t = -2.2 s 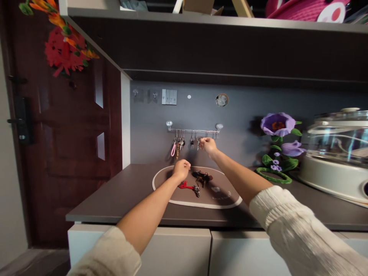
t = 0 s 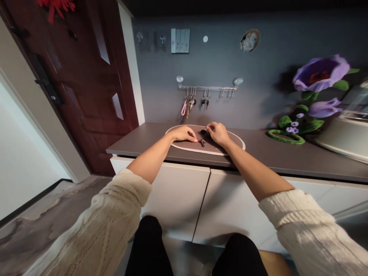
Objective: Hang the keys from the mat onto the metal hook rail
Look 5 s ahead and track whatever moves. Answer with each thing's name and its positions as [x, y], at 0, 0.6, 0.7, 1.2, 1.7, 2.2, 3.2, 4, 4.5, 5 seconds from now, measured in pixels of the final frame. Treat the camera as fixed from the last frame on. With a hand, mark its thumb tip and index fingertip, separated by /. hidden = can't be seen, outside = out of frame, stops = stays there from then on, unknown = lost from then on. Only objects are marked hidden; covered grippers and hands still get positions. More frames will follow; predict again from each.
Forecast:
keys with red strap: [200, 142] [197, 139] [197, 138] [196, 133] [196, 131] [198, 129] [222, 105] [219, 104] [218, 106] [219, 110]
left hand: [197, 141]/[196, 141] [198, 134]/[197, 136] [198, 131]/[197, 133] [196, 124]/[195, 125] [197, 120]/[196, 121] [197, 119]/[195, 119] [199, 125]/[200, 128] stops
right hand: [207, 127]/[205, 129] [206, 128]/[204, 130] [205, 129]/[203, 130] [200, 129]/[199, 129] [195, 128]/[194, 128] [197, 126]/[198, 129] [221, 102]/[221, 104] [220, 100]/[220, 98] [218, 105]/[218, 105] [217, 111]/[218, 111]

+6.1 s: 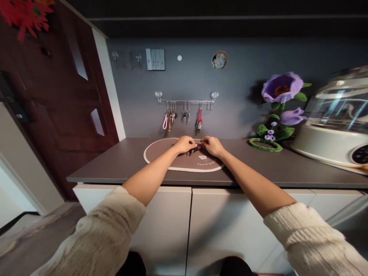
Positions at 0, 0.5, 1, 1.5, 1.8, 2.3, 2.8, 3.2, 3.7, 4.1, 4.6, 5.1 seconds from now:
key bunch with dark fob: [195, 148] [193, 147] [191, 141] [191, 140] [191, 140] [192, 137] [197, 135] [198, 132] [202, 124] [206, 119] stops
left hand: [197, 145]/[195, 149] [193, 141]/[193, 143] [192, 132]/[192, 132] [193, 129]/[192, 130] [193, 129]/[193, 131] [190, 128]/[190, 129] [196, 132]/[195, 133] [198, 133]/[197, 135] [191, 132]/[192, 137] [188, 131]/[189, 136] stops
right hand: [203, 142]/[200, 142] [202, 142]/[199, 142] [200, 140]/[197, 139] [196, 137]/[197, 137] [194, 139]/[195, 137] [200, 133]/[198, 134] [204, 129]/[203, 130] [204, 126]/[203, 129] [207, 113]/[209, 115] [211, 109]/[210, 108] [208, 110]/[207, 108] [207, 109]/[207, 109]

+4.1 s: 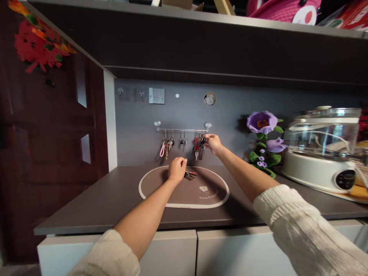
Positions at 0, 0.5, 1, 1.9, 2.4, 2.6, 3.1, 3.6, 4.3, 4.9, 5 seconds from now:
left hand: [185, 159]/[186, 165] [185, 160]/[185, 165] [185, 160]/[185, 165] [182, 159]/[183, 164] [181, 163]/[184, 164] [182, 167]/[184, 167] [183, 172]/[184, 172] [185, 167]/[186, 169] [187, 161]/[188, 160] [190, 160]/[189, 160] [190, 161]/[189, 160]
right hand: [205, 138]/[205, 137] [203, 138]/[202, 137] [201, 137]/[201, 137] [205, 143]/[202, 142] [197, 161]/[196, 160] [195, 169]/[195, 170] [194, 172]/[194, 174] [194, 170]/[193, 172] [191, 166]/[191, 165] [193, 164]/[193, 164] [193, 163]/[194, 164]

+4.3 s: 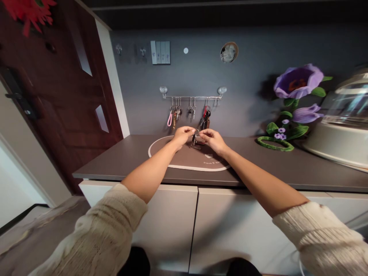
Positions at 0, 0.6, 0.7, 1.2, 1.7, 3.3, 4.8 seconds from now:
black and silver key bunch: [194, 139] [198, 137] [199, 136] [204, 129] [215, 115] hidden [213, 115]
left hand: [195, 130]/[196, 130] [198, 129]/[198, 129] [199, 130]/[198, 129] [197, 131]/[198, 134] [198, 133]/[199, 137] [194, 133]/[196, 135] [192, 139]/[194, 137]
right hand: [200, 135]/[199, 134] [201, 132]/[201, 133] [202, 132]/[202, 133] [209, 125]/[209, 127] [218, 107]/[220, 111] unknown

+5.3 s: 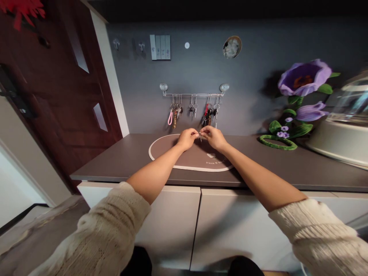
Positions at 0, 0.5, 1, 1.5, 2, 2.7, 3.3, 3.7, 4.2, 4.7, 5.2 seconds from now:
keys with red strap: [206, 113] [206, 113] [206, 113] [206, 113] [206, 113] [206, 113] [206, 113] [206, 113] [206, 113] [207, 111] [212, 109]
key bunch with dark fob: [209, 116] [209, 116] [209, 116] [209, 116] [209, 116] [209, 116] [209, 116] [209, 116] [209, 116] [212, 113] [218, 109]
black and silver key bunch: [214, 113] [214, 113] [214, 113] [214, 113] [214, 113] [214, 113] [214, 113] [214, 113] [214, 113] [217, 111] [222, 108]
small key with red tag: [200, 136] [199, 134] [206, 130] [225, 116] [224, 109] [223, 115] [222, 109] [222, 109] [222, 109] [222, 111] [225, 107]
left hand: [198, 135]/[199, 136] [198, 131]/[198, 131] [199, 133]/[200, 134] [198, 136]/[199, 139] [198, 136]/[198, 139] [198, 136]/[198, 138] [193, 136]/[181, 109] [179, 149]/[162, 120] [176, 137]/[165, 116] [187, 116]/[171, 107] [182, 109]/[170, 104]
right hand: [201, 133]/[200, 133] [200, 131]/[200, 132] [207, 126]/[208, 128] [226, 112]/[227, 112] [224, 107]/[223, 105] [223, 116]/[223, 114] [211, 131]/[221, 111] [205, 147]/[220, 121] [208, 135]/[216, 116] [204, 115]/[226, 109] [213, 112]/[226, 104]

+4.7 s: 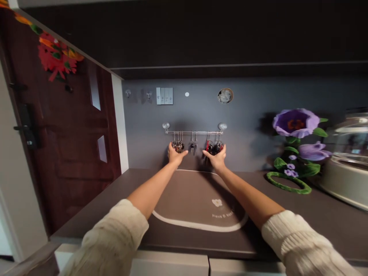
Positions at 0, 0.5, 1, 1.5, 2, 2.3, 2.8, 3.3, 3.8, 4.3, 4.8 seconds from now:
keys with red strap: [207, 146] [211, 145] [214, 141] [202, 161] [199, 181] stops
key bunch with dark fob: [212, 149] [217, 145] [218, 136] [208, 165] [201, 187] stops
black and silver key bunch: [216, 148] [221, 145] [220, 134] [206, 154] [204, 184] [204, 184] [204, 184] [204, 184] [204, 184] hidden hidden
small key with red tag: [221, 147] [224, 144] [220, 155] [216, 168] [211, 181] [211, 181] [211, 181] [211, 181] [211, 181] hidden hidden
key bunch with pink loop: [178, 147] [175, 144] [180, 148] [186, 153] [183, 187] [187, 189] [184, 187] stops
left hand: [187, 151]/[171, 142] [182, 145]/[171, 139] unknown
right hand: [204, 151]/[225, 144] [213, 148]/[224, 140] [213, 138]/[221, 127] [199, 156]/[203, 145] [203, 158]/[203, 157] [190, 148]/[197, 146] [194, 145]/[195, 145] [193, 142]/[196, 144] [202, 171]/[203, 170] [212, 167]/[217, 190] [216, 167]/[220, 191]

